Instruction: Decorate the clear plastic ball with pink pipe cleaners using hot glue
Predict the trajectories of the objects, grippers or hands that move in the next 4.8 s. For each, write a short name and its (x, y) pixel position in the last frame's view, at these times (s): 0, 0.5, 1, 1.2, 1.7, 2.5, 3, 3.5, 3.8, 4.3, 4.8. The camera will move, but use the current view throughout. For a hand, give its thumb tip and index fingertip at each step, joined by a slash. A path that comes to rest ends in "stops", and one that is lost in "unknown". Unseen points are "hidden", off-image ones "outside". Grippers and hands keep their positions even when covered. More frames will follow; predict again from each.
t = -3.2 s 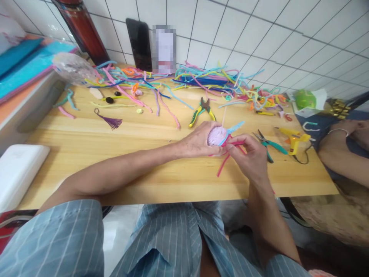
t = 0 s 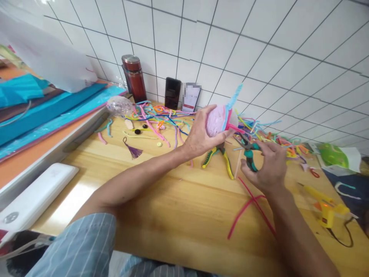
clear plastic ball wrapped with lilac, blue and pink pipe cleaners: (220, 122) (223, 132) (225, 134) (225, 134) (225, 135) (225, 138) (222, 132) (222, 138) (223, 143) (224, 147) (225, 152)
teal-handled pliers: (248, 147) (239, 146) (238, 146) (239, 146) (238, 147) (239, 149) (266, 147) (270, 172) (275, 174) stops
left hand: (230, 134)/(215, 106) (229, 147)/(221, 117) (230, 148)/(226, 119) (231, 148)/(227, 121) (232, 150)/(227, 122) (230, 150)/(226, 125) (229, 143)/(218, 119) (228, 151)/(221, 125) (227, 155)/(223, 131) (231, 160)/(224, 135) (231, 166)/(229, 143)
right hand: (242, 158)/(252, 140) (234, 154)/(245, 135) (234, 154)/(246, 137) (235, 153)/(245, 138) (234, 153)/(243, 140) (236, 154)/(238, 146) (249, 154)/(260, 134) (260, 174)/(269, 176) (243, 163)/(249, 149) (235, 155)/(231, 155) (237, 156)/(237, 156)

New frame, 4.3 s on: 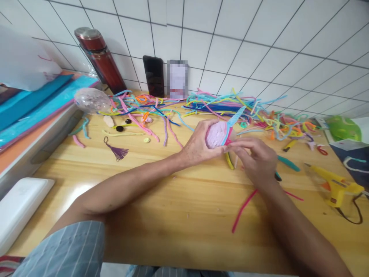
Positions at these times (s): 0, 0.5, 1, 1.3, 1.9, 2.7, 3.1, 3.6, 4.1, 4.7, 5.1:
clear plastic ball wrapped with lilac, blue and pink pipe cleaners: (219, 135) (222, 142) (217, 132) (220, 134) (220, 139) (220, 139) (214, 133) (218, 133) (213, 137) (222, 158) (219, 159)
pair of long hot-pink pipe cleaners: (252, 195) (252, 195) (252, 195) (252, 195) (252, 195) (252, 195) (252, 195) (255, 183) (263, 123) (254, 133) (254, 133)
short hot-pink pipe cleaner piece: (232, 142) hidden hidden hidden (256, 142) (256, 142) (256, 142) (256, 142) (256, 142) hidden hidden
left hand: (228, 151)/(219, 122) (229, 157)/(225, 130) (224, 147)/(215, 119) (227, 152)/(219, 121) (226, 156)/(220, 125) (223, 157)/(218, 126) (221, 145)/(209, 120) (225, 146)/(213, 118) (222, 149)/(207, 123) (231, 177)/(220, 143) (225, 175)/(217, 145)
right hand: (232, 143)/(228, 144) (236, 145)/(235, 145) (260, 135)/(261, 131) (231, 146)/(236, 125) (222, 148)/(230, 128) (221, 147)/(226, 129) (243, 143)/(243, 132) (256, 183)/(257, 186) (266, 125)/(267, 129) (238, 148)/(238, 148) (241, 147)/(240, 147)

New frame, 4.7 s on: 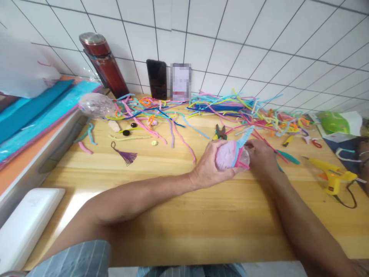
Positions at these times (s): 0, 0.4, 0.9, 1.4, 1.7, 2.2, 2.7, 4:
yellow hot glue gun: (333, 175) (333, 175) (333, 175) (333, 172) (341, 163) (282, 181) (276, 180) (274, 187)
left hand: (242, 174)/(227, 142) (236, 173)/(225, 144) (235, 172)/(226, 142) (229, 177)/(225, 148) (230, 178)/(224, 147) (230, 174)/(220, 144) (229, 173)/(221, 144) (229, 178)/(223, 145)
right hand: (241, 146)/(241, 146) (245, 145)/(244, 144) (321, 183)/(327, 188) (307, 161)/(328, 176) (311, 163)/(316, 166) (261, 185)/(258, 181) (259, 185)/(259, 184) (259, 185)/(258, 184)

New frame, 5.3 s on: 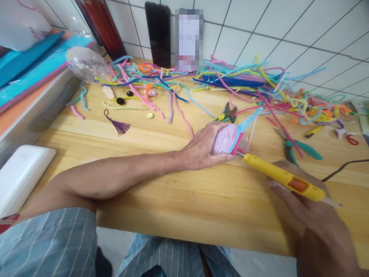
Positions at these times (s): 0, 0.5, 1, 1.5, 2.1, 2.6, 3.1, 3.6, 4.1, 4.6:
yellow hot glue gun: (287, 180) (281, 186) (281, 185) (281, 186) (282, 186) (283, 186) (302, 186) outside (357, 168) (363, 172)
right hand: (267, 177)/(266, 176) (268, 181)/(267, 180) (269, 180)/(269, 181) (269, 181)/(267, 181) (268, 179)/(267, 180) (270, 180)/(268, 180) (281, 186)/(282, 187) outside (333, 172)/(340, 179) (291, 139)/(292, 141)

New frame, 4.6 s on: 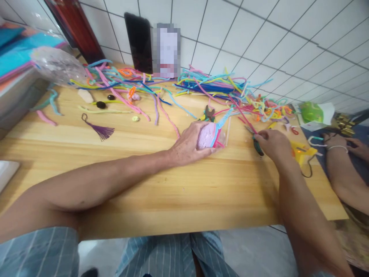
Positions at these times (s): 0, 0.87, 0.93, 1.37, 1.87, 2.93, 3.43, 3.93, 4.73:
teal-handled pliers: (257, 141) (257, 138) (257, 137) (253, 135) (252, 139) (249, 143) stops
small yellow and black utility knife: (272, 124) (272, 124) (272, 124) (272, 124) (272, 124) (272, 124) (294, 117) (313, 112) (235, 146)
curved yellow pipe cleaner: hidden hidden hidden hidden hidden hidden hidden (317, 107) (252, 140)

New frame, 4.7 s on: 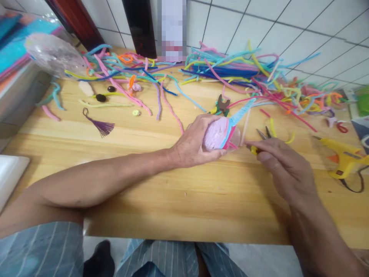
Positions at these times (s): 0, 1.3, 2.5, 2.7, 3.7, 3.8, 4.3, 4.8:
small yellow and black utility knife: (253, 149) (238, 151) stops
right hand: (255, 152)/(243, 150) (247, 157)/(236, 144) stops

